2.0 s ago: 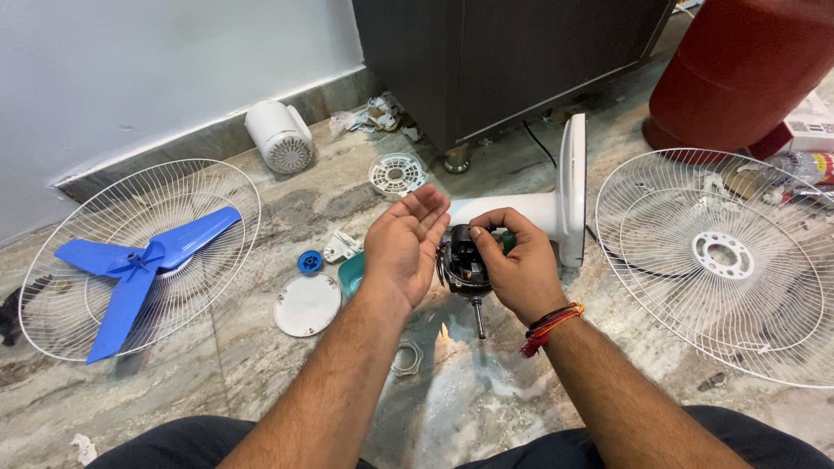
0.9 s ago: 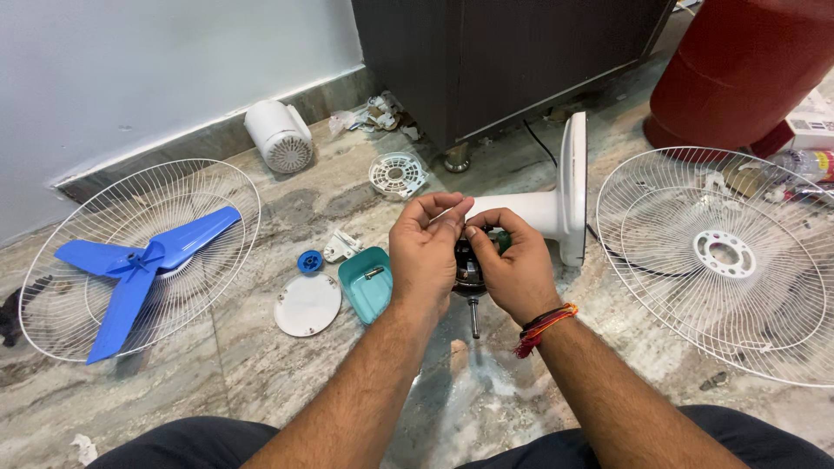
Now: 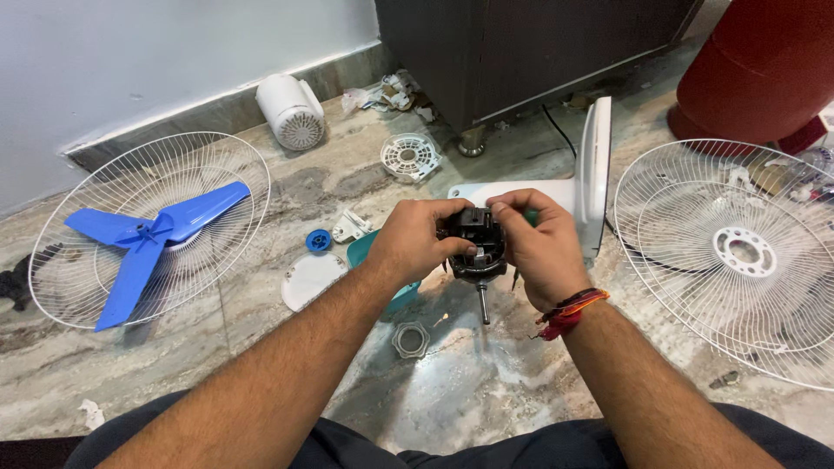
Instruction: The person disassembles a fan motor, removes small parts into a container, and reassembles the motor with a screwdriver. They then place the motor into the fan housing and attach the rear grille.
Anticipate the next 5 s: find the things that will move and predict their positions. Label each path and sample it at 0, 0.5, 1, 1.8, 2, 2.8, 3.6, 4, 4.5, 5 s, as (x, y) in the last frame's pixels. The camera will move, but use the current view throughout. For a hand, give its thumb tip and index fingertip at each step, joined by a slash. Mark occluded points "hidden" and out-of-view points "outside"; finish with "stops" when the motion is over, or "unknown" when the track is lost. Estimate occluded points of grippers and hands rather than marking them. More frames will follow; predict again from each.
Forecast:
green-handled screwdriver: (524, 241) (416, 350) hidden hidden hidden hidden (685, 262) (699, 288) (801, 346) outside
right hand: (500, 209)/(496, 207) (411, 370)/(409, 371) (358, 423)/(341, 413) (313, 398)/(301, 382) (311, 402)/(300, 387) (440, 387)/(442, 380) (649, 261)/(649, 288) (658, 308)/(645, 310) (756, 354)/(748, 355) outside

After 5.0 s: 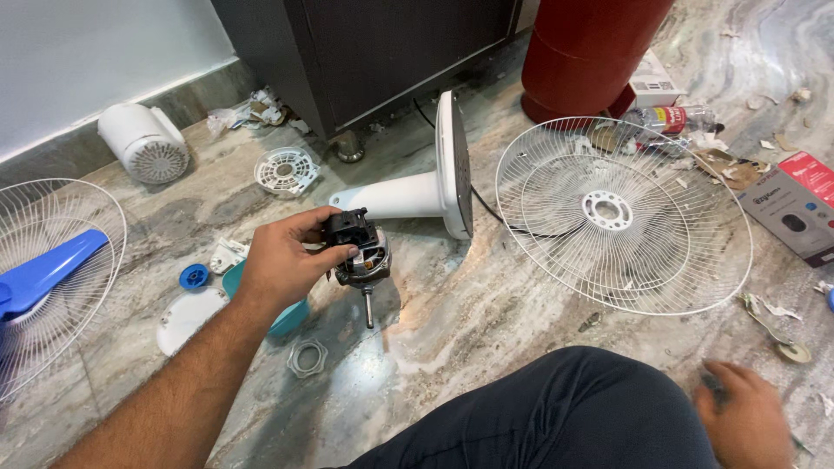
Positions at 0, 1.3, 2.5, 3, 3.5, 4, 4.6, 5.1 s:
left hand: (350, 255)/(343, 215) (363, 260)/(357, 221) (361, 264)/(354, 223) (360, 260)/(351, 220) (357, 260)/(352, 220) (358, 262)/(357, 222) stops
right hand: (702, 393)/(713, 368) (504, 278)/(507, 279) (509, 289)/(503, 290) (405, 239)/(401, 249) (394, 240)/(396, 246) (400, 234)/(401, 242) (390, 262)/(390, 237) (398, 256)/(401, 244)

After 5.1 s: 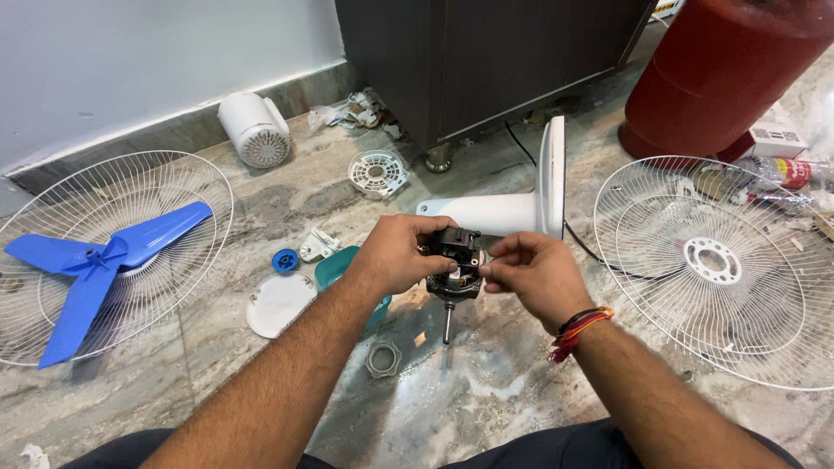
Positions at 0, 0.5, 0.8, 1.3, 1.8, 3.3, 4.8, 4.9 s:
right hand: (488, 267)/(489, 256) (488, 254)/(491, 231) (487, 256)/(497, 229) (486, 256)/(498, 228) (481, 257)/(499, 226) (483, 254)/(494, 239) (480, 261)/(503, 235) (479, 265)/(496, 239)

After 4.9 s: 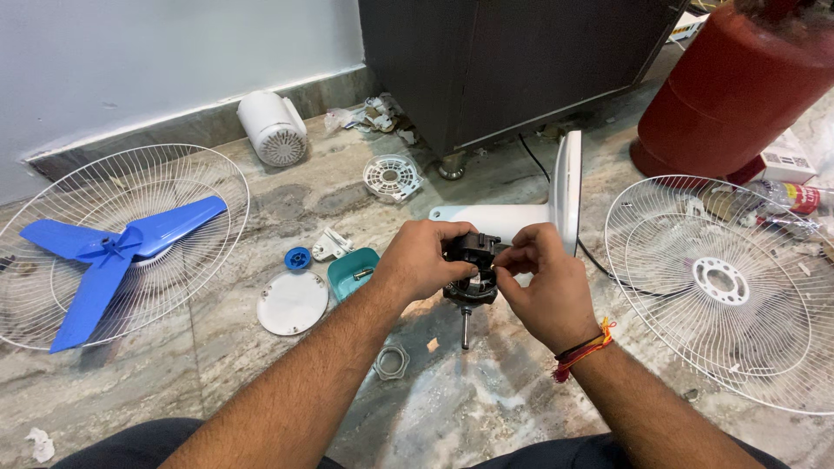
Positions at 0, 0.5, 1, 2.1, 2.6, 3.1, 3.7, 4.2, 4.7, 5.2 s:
green-handled screwdriver: hidden hidden hidden (590, 263) (535, 232) (534, 242) (534, 234) (570, 254) (562, 232) (526, 237)
left hand: (470, 273)/(475, 235) (470, 267)/(476, 234) (465, 269)/(467, 231) stops
right hand: (498, 270)/(517, 244) (525, 267)/(530, 238) (664, 324)/(664, 334) (610, 252)/(615, 245) (550, 212)/(552, 202) (549, 221)/(542, 218) (556, 223)/(551, 210) (597, 238)/(594, 244) (576, 224)/(580, 198) (534, 230)/(533, 199)

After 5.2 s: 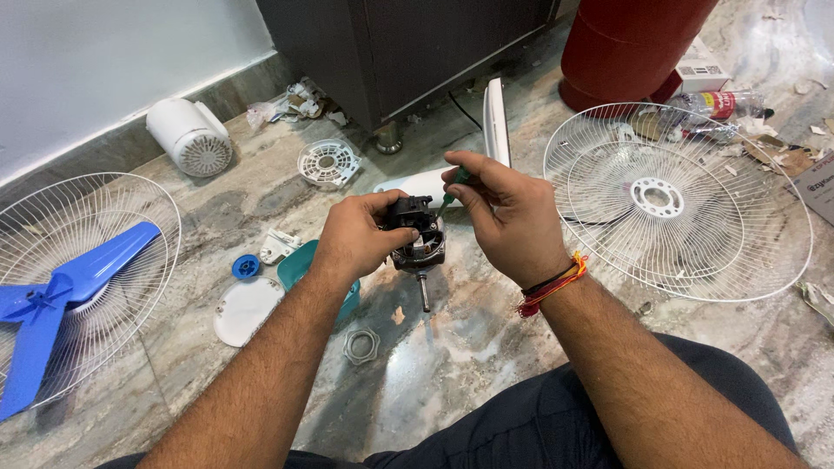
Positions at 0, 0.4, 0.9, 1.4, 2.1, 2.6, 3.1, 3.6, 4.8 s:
right hand: (456, 186)/(448, 155) (454, 190)/(446, 161) (450, 192)/(433, 164) (448, 184)/(426, 163) (439, 184)/(423, 168) (438, 181)/(422, 162) (439, 183)/(426, 165) (441, 179)/(425, 160) (434, 190)/(427, 171)

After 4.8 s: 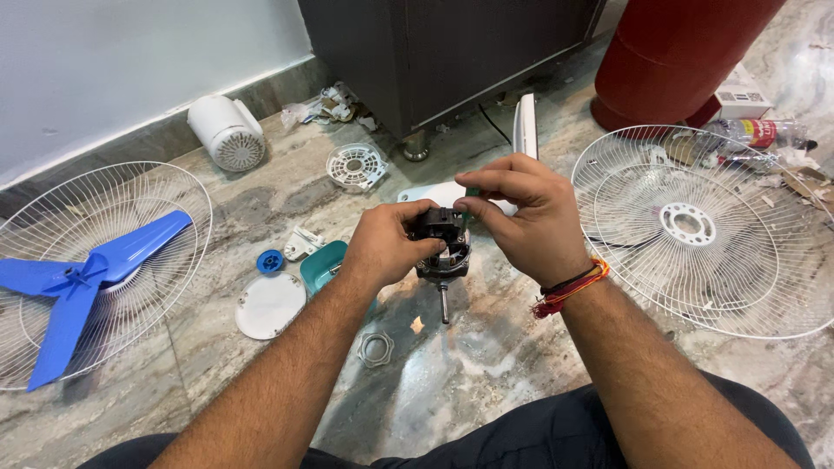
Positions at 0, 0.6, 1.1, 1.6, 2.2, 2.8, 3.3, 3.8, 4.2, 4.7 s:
black fan motor with metal shaft: (442, 246) (441, 247) (442, 247) (443, 248) (445, 250) (448, 253) (448, 255) stops
green-handled screwdriver: (468, 210) (468, 203) (469, 205) (468, 207) (468, 213) (467, 204) (481, 231) (482, 235) (483, 239) (484, 243)
left hand: (439, 249)/(438, 213) (439, 250)/(437, 213) (439, 250)/(438, 215) (440, 251)/(439, 215) (442, 253)/(442, 219) (444, 256)/(446, 217) (444, 254)/(443, 215) (453, 257)/(453, 215) stops
right hand: (464, 201)/(458, 181) (480, 196)/(457, 176) (474, 199)/(454, 173) (480, 194)/(454, 183) (470, 200)/(455, 193) (457, 212)/(461, 191) (512, 228)/(501, 228) (477, 235)/(487, 235) (492, 229)/(493, 229) (503, 231)/(511, 227)

